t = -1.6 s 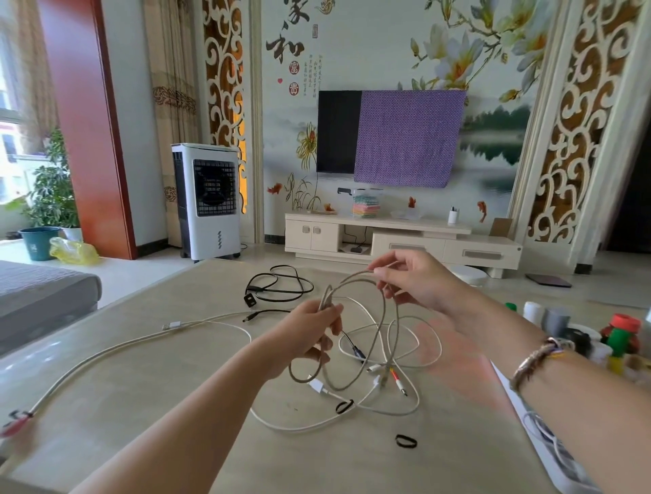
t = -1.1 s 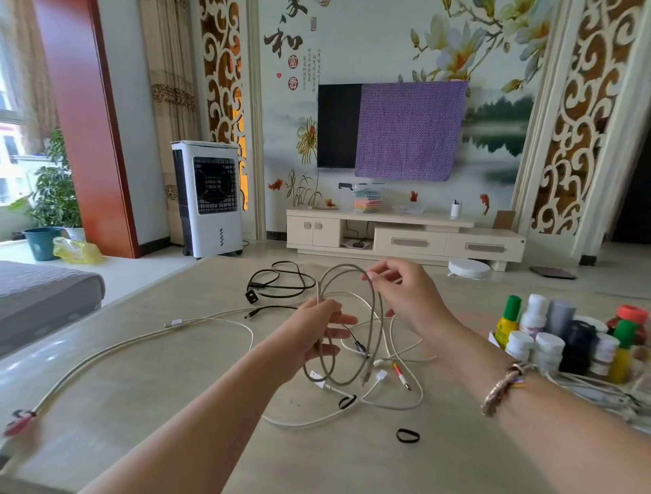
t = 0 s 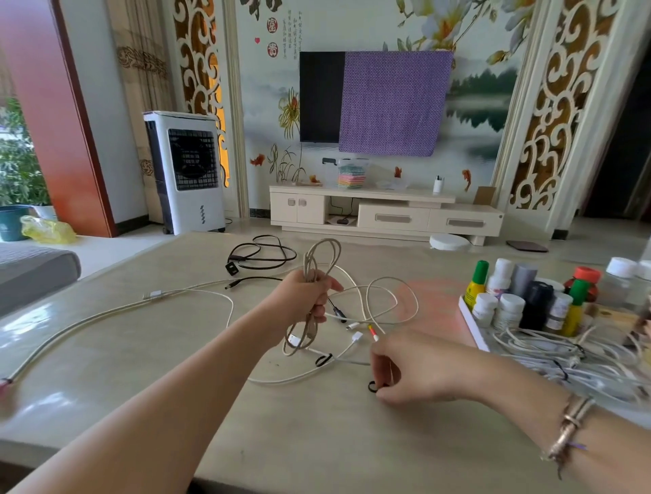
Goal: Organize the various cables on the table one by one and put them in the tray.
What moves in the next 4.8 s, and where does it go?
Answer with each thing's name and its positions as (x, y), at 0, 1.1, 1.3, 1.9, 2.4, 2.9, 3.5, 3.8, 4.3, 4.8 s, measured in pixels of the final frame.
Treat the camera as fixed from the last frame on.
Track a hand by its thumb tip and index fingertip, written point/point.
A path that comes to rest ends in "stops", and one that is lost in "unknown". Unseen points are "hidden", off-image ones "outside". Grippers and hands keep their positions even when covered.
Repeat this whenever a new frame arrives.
gray-beige cable: (310, 295) (309, 298) (315, 299) (322, 296) (323, 296) (324, 317) (368, 294) (366, 308) (367, 285) (446, 283)
black elastic band: (373, 386) (341, 297) (346, 293) (369, 270) (363, 267) (344, 293) (370, 264) (361, 260) (359, 292) (447, 283)
left hand: (330, 281)/(341, 289) (341, 294)/(343, 304) (347, 297)/(343, 303) (347, 288)/(350, 293) (361, 274)/(354, 284) (365, 328)/(368, 310) (338, 271)/(332, 258) (365, 269)/(354, 278) (342, 287)/(338, 292) (424, 310)/(401, 279)
right hand: (378, 392)/(381, 386) (348, 277)/(349, 274) (350, 292)/(346, 298) (383, 274)/(366, 257) (351, 241)/(328, 271) (314, 295)/(321, 268) (352, 277)/(358, 253) (352, 281)/(349, 269) (351, 275)/(381, 272) (466, 263)/(463, 269)

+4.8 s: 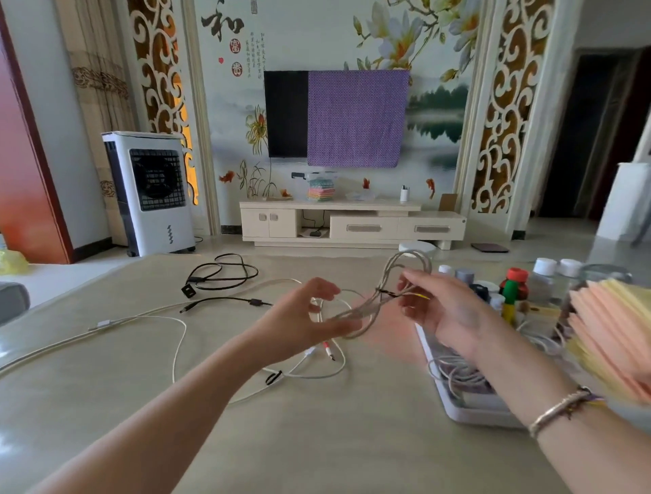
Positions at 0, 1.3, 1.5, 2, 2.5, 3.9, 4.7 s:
gray-beige cable: (384, 293) (480, 343) (480, 343) (480, 343) (480, 343) hidden hidden
black elastic band: (274, 378) (274, 378) (274, 378) (274, 378) (274, 378) hidden (242, 277)
white USB cable: (331, 356) (331, 356) (331, 356) (331, 356) (302, 314) (255, 285) (245, 296)
left hand: (361, 321)/(343, 292) (437, 316)/(418, 298) (381, 309)/(371, 297) (285, 351)/(282, 340) (270, 365)/(278, 368) (246, 260)/(250, 288) (258, 280)/(266, 292)
right hand: (399, 274)/(397, 280) (533, 323)/(529, 305) (472, 309)/(462, 298) (326, 341)/(308, 347) (290, 379)/(299, 378) (299, 303)/(297, 280) (276, 279)/(261, 288)

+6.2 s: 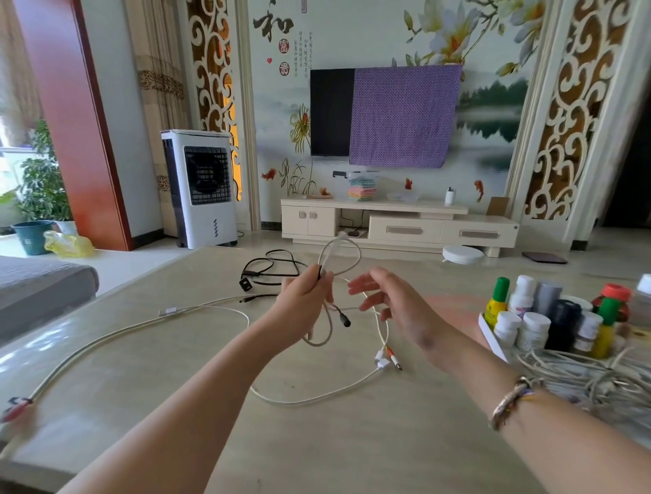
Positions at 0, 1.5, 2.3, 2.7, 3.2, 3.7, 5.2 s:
black elastic band: (320, 272) (270, 255) (324, 284) (321, 287) (332, 289) (337, 314) (342, 301)
white USB cable: (334, 290) (289, 287) (334, 300) (329, 298) (342, 300) (345, 321) (335, 306)
left hand: (328, 269)/(329, 294) (287, 251)/(290, 267) (345, 287)/(349, 298) (337, 290)/(336, 296) (343, 300)/(341, 300) (356, 329)/(363, 333) (349, 307)/(355, 316)
right hand: (371, 270)/(349, 283) (373, 317)/(378, 323) (352, 273)/(358, 280) (355, 287)/(373, 289) (363, 286)/(370, 281) (363, 284)/(364, 298) (347, 302)/(354, 304)

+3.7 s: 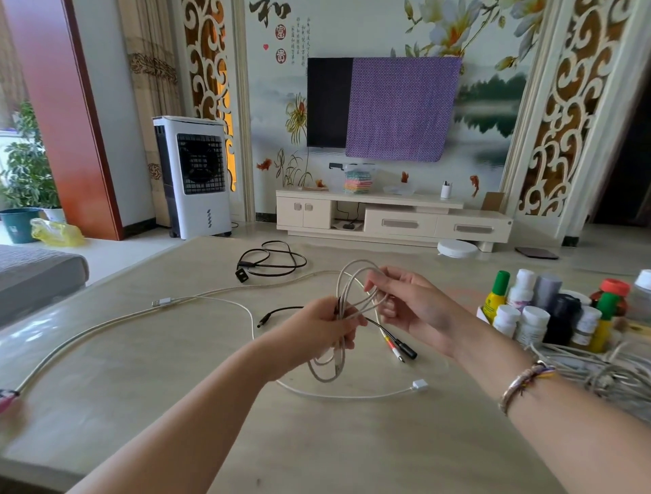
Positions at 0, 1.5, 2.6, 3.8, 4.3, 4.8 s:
black elastic band: (338, 307) (344, 293) (370, 261) (374, 309) (468, 324) hidden
white USB cable: (346, 314) (336, 298) (335, 271) (369, 320) (463, 325) (603, 348)
left hand: (357, 321)/(364, 326) (350, 299)/(356, 308) (347, 259)/(342, 285) (373, 326)/(373, 327) (428, 322)/(428, 321) (570, 311)/(553, 311)
right hand: (366, 276)/(366, 290) (349, 294)/(356, 296) (378, 259)/(373, 243) (361, 307)/(374, 306) (510, 305)/(497, 298) outside

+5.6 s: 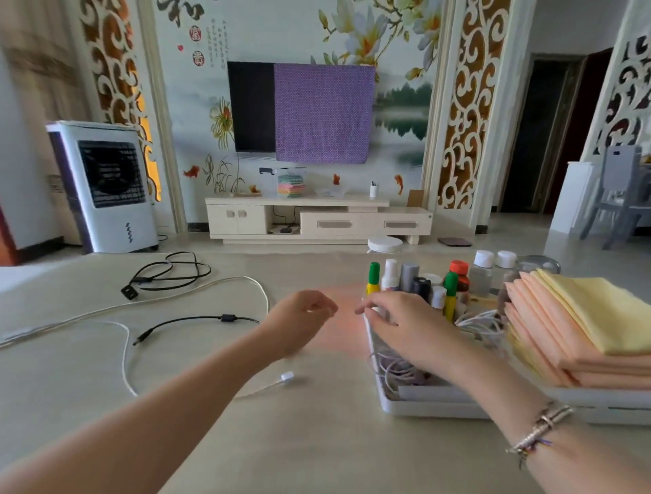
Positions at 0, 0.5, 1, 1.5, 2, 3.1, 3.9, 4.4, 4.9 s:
short black adapter cable: (228, 318) (220, 318) (218, 293) (375, 252) (440, 297) (382, 318) stops
braided cable with red-yellow and pink ends: (122, 306) (122, 306) (122, 306) (122, 306) (122, 306) (82, 317) (131, 310) (184, 324) (215, 360)
left hand: (324, 310)/(339, 314) (214, 344)/(221, 343) (196, 331)/(184, 298) (328, 288)/(333, 302) (379, 326)/(384, 326) (200, 325)/(217, 320) (200, 282)/(219, 291) (178, 292)/(180, 300) (220, 310)/(212, 338)
right hand: (364, 308)/(351, 309) (270, 335)/(269, 328) (285, 318)/(284, 312) (440, 285)/(445, 283) (504, 321)/(499, 303) (264, 349)/(280, 343) (249, 319)/(230, 298) (245, 305)/(219, 303) (217, 345)/(216, 342)

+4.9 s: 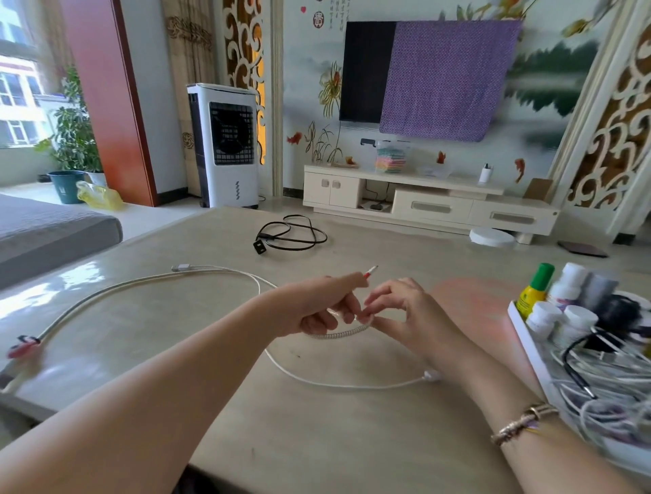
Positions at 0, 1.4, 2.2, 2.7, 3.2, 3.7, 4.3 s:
braided cable with red-yellow and pink ends: (325, 328) (377, 280) (329, 260) (334, 273) (309, 279) (320, 308) (325, 294)
left hand: (367, 286)/(358, 313) (398, 306)/(373, 309) (328, 209)/(331, 229) (336, 225)/(335, 238) (327, 234)/(325, 250) (353, 278)/(351, 302) (358, 291)/(351, 314)
right hand: (359, 321)/(358, 318) (415, 261)/(422, 261) (356, 342)/(350, 339) (406, 284)/(411, 294) (405, 289)/(404, 285) (355, 342)/(391, 338) (395, 305)/(395, 305)

